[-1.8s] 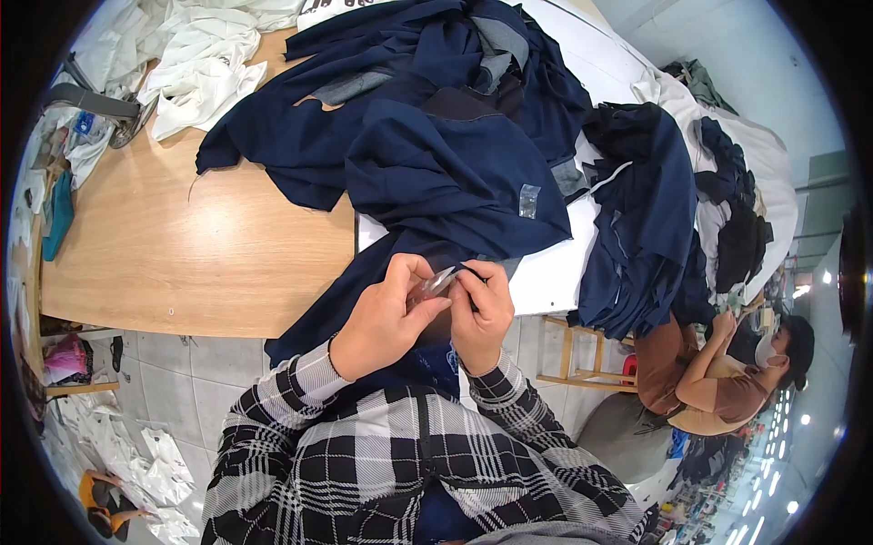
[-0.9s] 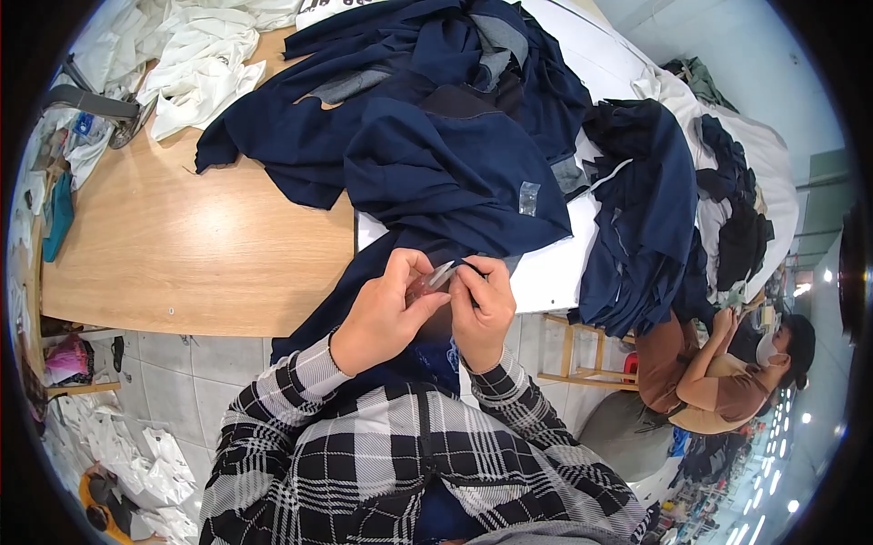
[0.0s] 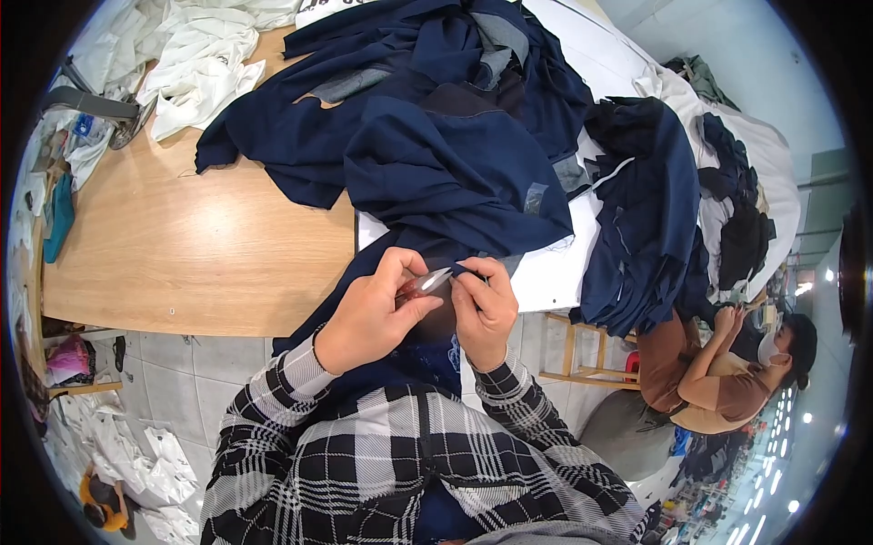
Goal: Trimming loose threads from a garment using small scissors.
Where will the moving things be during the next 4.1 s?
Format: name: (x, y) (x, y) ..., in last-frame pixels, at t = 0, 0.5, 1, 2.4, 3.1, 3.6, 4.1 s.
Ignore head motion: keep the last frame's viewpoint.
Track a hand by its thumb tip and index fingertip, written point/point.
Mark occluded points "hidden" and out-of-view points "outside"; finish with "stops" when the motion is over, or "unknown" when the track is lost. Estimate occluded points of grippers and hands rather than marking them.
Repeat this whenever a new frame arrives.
small red-handled thread snips: (424, 283) (430, 284) (400, 281) (407, 253) (424, 288) (435, 287) (434, 289)
left hand: (433, 302)/(417, 270) (440, 300)/(423, 270) (427, 283)/(427, 265) (435, 270)/(432, 272) (431, 307)/(417, 270) (441, 304)/(425, 272) (440, 306)/(425, 278)

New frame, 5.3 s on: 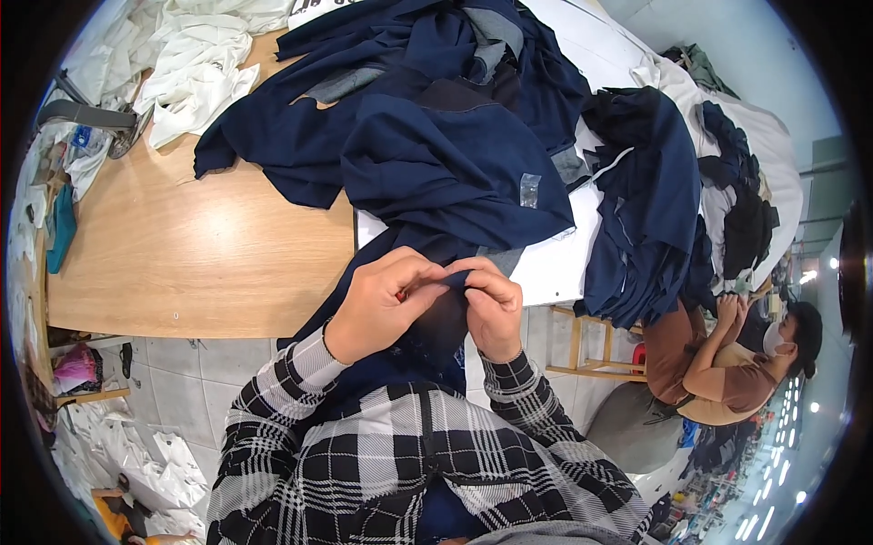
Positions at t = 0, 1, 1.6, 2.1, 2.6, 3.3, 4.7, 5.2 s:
small red-handled thread snips: (404, 293) (423, 277) (437, 293) (434, 291) (395, 295) (430, 281) (387, 263) (405, 291)
left hand: (437, 292)/(440, 275) (430, 306)/(425, 254) (448, 315)/(450, 263) (447, 315)/(450, 265) (425, 288)/(428, 267) (425, 285)/(429, 276) (424, 266)/(428, 260) (433, 287)/(436, 264)

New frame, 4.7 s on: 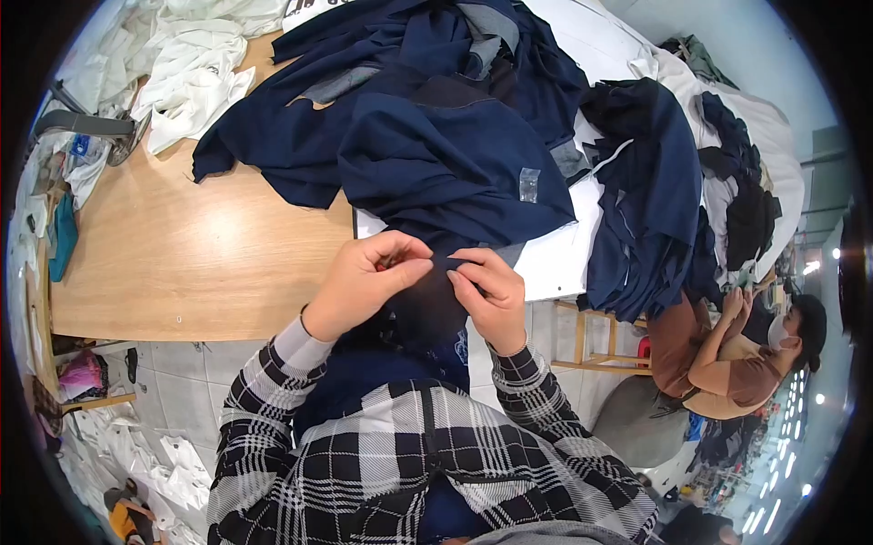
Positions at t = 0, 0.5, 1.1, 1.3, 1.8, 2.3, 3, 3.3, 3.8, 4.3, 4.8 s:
small red-handled thread snips: (386, 262) (405, 289) (428, 324) (420, 319) (406, 269) (408, 268) (407, 269) (407, 270) (400, 260) (440, 292) (442, 289)
left hand: (424, 264)/(428, 258) (434, 285)/(436, 262) (429, 306)/(446, 283) (434, 293)/(442, 275) (438, 287)/(445, 281) (439, 276)/(439, 277) (437, 283)/(438, 284) (435, 291)/(434, 291) (437, 282)/(436, 274) (447, 311)/(446, 277) (450, 306)/(436, 275)
right hand: (452, 279)/(452, 268) (472, 277)/(467, 270) (477, 274)/(474, 268) (476, 275)/(473, 268) (465, 282)/(463, 252) (443, 295)/(454, 279) (455, 289)/(452, 283) (456, 293)/(446, 293) (462, 290)/(451, 284) (466, 280)/(463, 267) (466, 284)/(464, 271)

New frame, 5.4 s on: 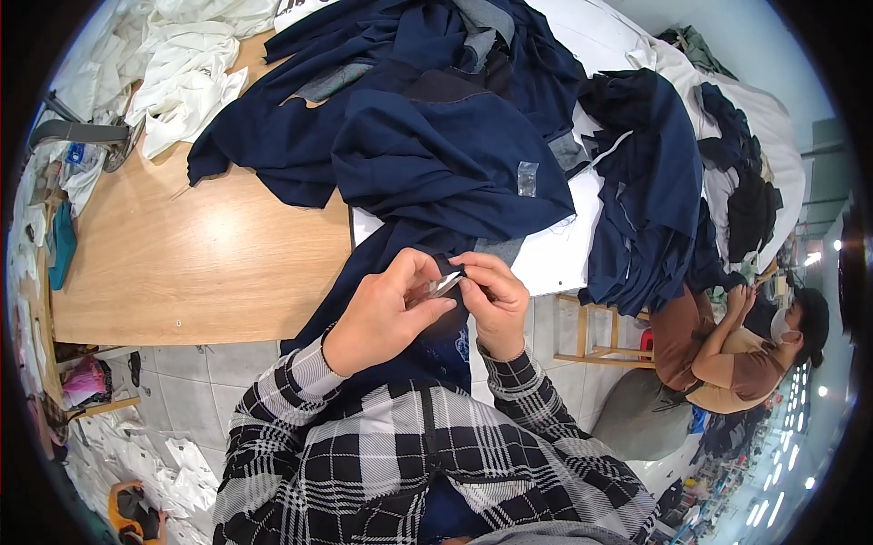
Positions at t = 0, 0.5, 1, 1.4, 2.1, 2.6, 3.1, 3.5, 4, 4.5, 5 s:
small red-handled thread snips: (439, 286) (436, 288) (404, 263) (399, 259) (404, 260) (392, 253) (406, 277) (403, 259) (401, 264) (398, 264) (416, 288)
left hand: (446, 303)/(429, 279) (446, 304)/(428, 285) (441, 282)/(443, 263) (438, 279)/(430, 278) (439, 272)/(435, 275) (428, 269)/(426, 269) (436, 281)/(431, 257) (435, 279)/(440, 270) (431, 283)/(434, 281) (427, 282)/(430, 279) (438, 285)/(438, 272)
right hand: (461, 282)/(458, 271) (461, 283)/(458, 274) (454, 285)/(451, 279) (457, 285)/(453, 281) (453, 287)/(448, 283) (457, 284)/(451, 268) (454, 270)/(444, 265) (456, 272)/(448, 272) (451, 278)/(442, 278) stops

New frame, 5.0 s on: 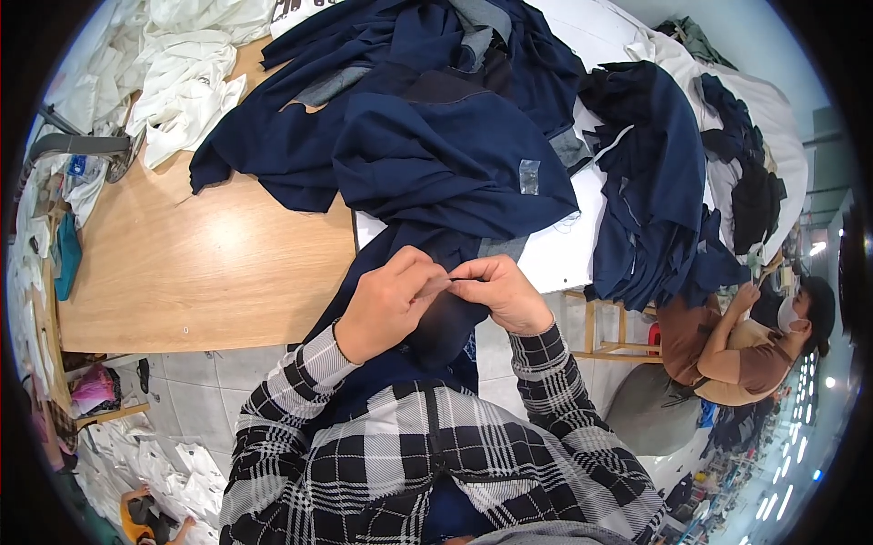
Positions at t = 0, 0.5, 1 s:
small red-handled thread snips: (420, 290) (418, 272) (430, 270)
left hand: (442, 286)/(442, 273) (430, 288)/(418, 255) (435, 285)/(421, 262)
right hand: (454, 285)/(442, 283) (468, 255)/(455, 251) (465, 256)/(451, 252)

